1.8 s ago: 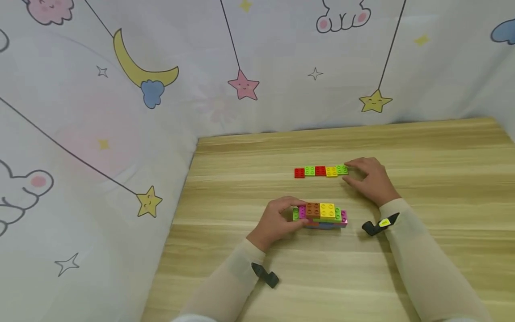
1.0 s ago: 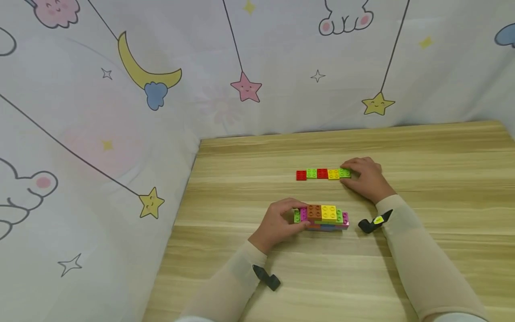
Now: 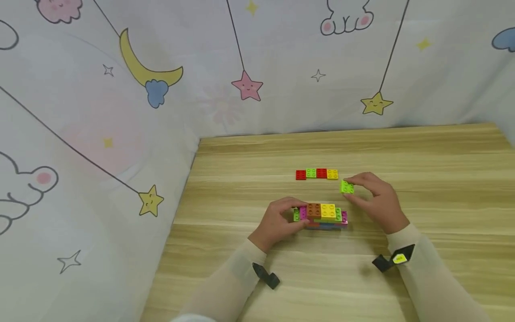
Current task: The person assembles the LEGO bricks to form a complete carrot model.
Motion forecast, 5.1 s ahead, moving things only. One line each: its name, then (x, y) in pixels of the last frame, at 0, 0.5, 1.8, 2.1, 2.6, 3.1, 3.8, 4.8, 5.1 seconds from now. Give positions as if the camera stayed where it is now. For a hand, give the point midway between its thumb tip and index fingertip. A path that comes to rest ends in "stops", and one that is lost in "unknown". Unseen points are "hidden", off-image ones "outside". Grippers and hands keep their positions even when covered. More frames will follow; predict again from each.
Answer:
lime green square LEGO brick: (347, 187) (338, 208) (334, 213) stops
yellow square LEGO brick: (332, 174) (332, 174) (332, 174) (332, 174) (332, 174) (332, 174) (332, 174) (341, 178) (348, 190)
right hand: (338, 188) (329, 211) (325, 215) (325, 216) (327, 212) (339, 184) (328, 177) (336, 179) (343, 191)

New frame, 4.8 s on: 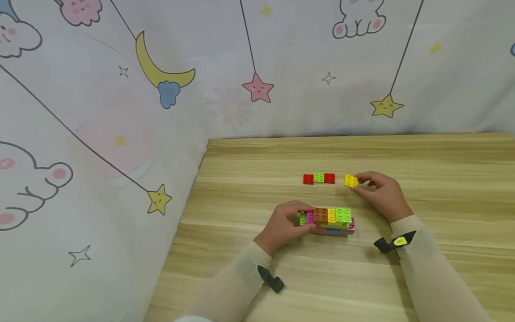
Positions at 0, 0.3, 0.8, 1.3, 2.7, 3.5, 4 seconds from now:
yellow square LEGO brick: (351, 181) (358, 193) (354, 212) stops
left hand: (310, 218) (310, 217) (310, 217) (310, 217) (310, 217) (295, 192) (299, 179)
right hand: (346, 182) (353, 194) (349, 213) (345, 217) (345, 219) (341, 215) (341, 215)

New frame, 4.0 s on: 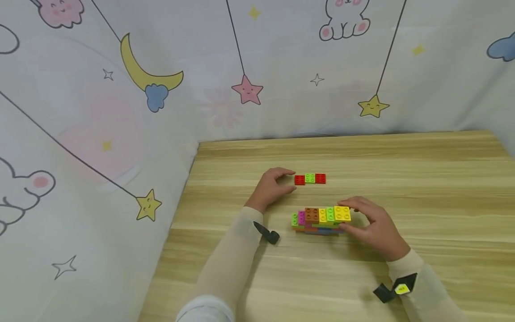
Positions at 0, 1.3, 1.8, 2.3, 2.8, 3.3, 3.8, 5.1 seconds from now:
red square LEGO brick: (299, 180) (298, 180) (302, 199) (308, 210) (308, 212) stops
left hand: (290, 180) (293, 181) (297, 199) (301, 210) (301, 212) (303, 215) (303, 218) (295, 195)

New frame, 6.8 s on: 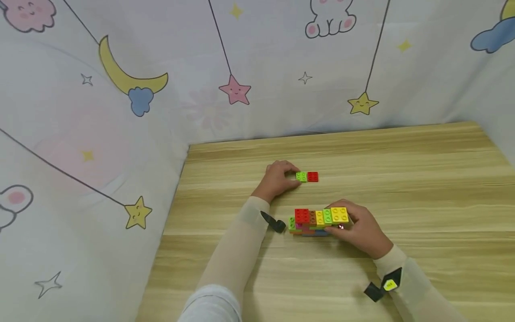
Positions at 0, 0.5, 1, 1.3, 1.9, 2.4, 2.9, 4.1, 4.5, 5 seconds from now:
lime green square LEGO brick: (302, 176) (287, 187) (292, 211) (292, 214) (295, 215) (295, 216) (295, 214) (289, 213) stops
left hand: (296, 177) (283, 187) (287, 209) (288, 214) (289, 215) (290, 216) (291, 212) (290, 224) stops
right hand: (319, 220) (318, 220) (318, 219) (318, 219) (318, 219) (318, 219) (318, 218) (315, 178) (309, 177) (309, 176)

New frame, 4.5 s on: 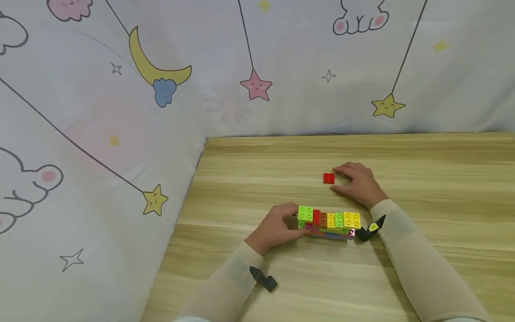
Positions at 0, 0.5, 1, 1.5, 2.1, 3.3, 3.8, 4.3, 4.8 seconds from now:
lime green square LEGO brick: (340, 219) (340, 218) (338, 215) (340, 213) (339, 216) hidden hidden (338, 214) (337, 200)
yellow square LEGO brick: (352, 219) (352, 219) (350, 214) (350, 214) (349, 218) hidden hidden (349, 215) (349, 199)
red square LEGO brick: (316, 216) (316, 216) (315, 213) (316, 212) (316, 212) (315, 213) (315, 213) (316, 212) (313, 204)
lime green square LEGO brick: (306, 213) (306, 213) (305, 210) (305, 209) (305, 209) (304, 210) (305, 211) (305, 209) (305, 197)
red square LEGO brick: (329, 178) (331, 177) (348, 181) (327, 213) (326, 216) (322, 215) (324, 215) (327, 215) (327, 202)
right hand: (326, 179) (326, 178) (341, 183) (322, 214) (317, 217) (315, 219) (317, 220) (325, 213) (336, 219)

